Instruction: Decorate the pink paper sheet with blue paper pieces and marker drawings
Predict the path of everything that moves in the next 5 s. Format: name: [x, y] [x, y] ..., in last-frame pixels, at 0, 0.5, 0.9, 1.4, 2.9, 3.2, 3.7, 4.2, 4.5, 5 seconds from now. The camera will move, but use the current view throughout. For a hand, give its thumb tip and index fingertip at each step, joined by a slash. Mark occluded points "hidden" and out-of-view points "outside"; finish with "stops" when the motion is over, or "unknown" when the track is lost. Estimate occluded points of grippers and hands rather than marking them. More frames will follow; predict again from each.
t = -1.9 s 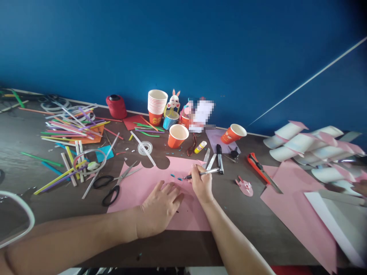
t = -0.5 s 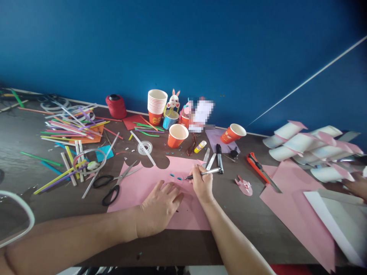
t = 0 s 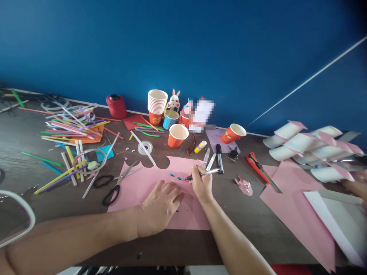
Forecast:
black and clear pen: [203, 173] [200, 173] [196, 173] stops
right hand: [193, 165]/[190, 177] [189, 164]/[189, 174] [184, 166]/[184, 173] [182, 166]/[183, 173] [182, 166]/[183, 174] [183, 166]/[184, 174] [183, 165]/[185, 174] stops

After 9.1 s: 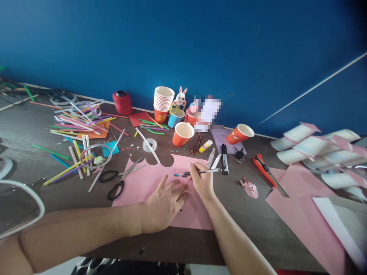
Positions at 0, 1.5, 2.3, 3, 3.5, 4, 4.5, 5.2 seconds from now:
black and clear pen: [201, 172] [201, 173] [221, 176] [205, 184] [191, 223] [199, 222] [236, 191] [246, 192]
left hand: [179, 205]/[189, 194] [179, 205]/[189, 194] [179, 193]/[191, 184] [173, 191]/[184, 170] [184, 214]/[190, 188] [183, 202]/[188, 177] [180, 198]/[188, 178] [170, 216]/[179, 195]
right hand: [190, 164]/[191, 176] [190, 165]/[191, 176] [213, 163]/[209, 171] [198, 173]/[191, 186] [187, 220]/[181, 224] [182, 208]/[180, 211] [226, 179]/[223, 172] [222, 192]/[217, 183]

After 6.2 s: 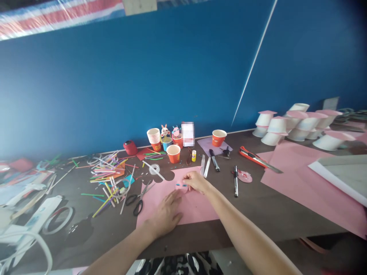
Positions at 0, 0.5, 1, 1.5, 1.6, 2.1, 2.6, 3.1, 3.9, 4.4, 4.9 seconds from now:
pink paper face cutout with blue eyes: [181, 186] [180, 182] [181, 179] [180, 178] [180, 177] [179, 180] [177, 182] stops
left hand: [179, 214]/[183, 197] [180, 183]/[179, 188] [183, 179]/[180, 185] stops
right hand: [182, 182]/[182, 183] [184, 175]/[182, 176] [184, 175]/[189, 179] [184, 176]/[185, 178] [185, 175]/[186, 177] [185, 176]/[187, 179] [183, 178]/[183, 180] stops

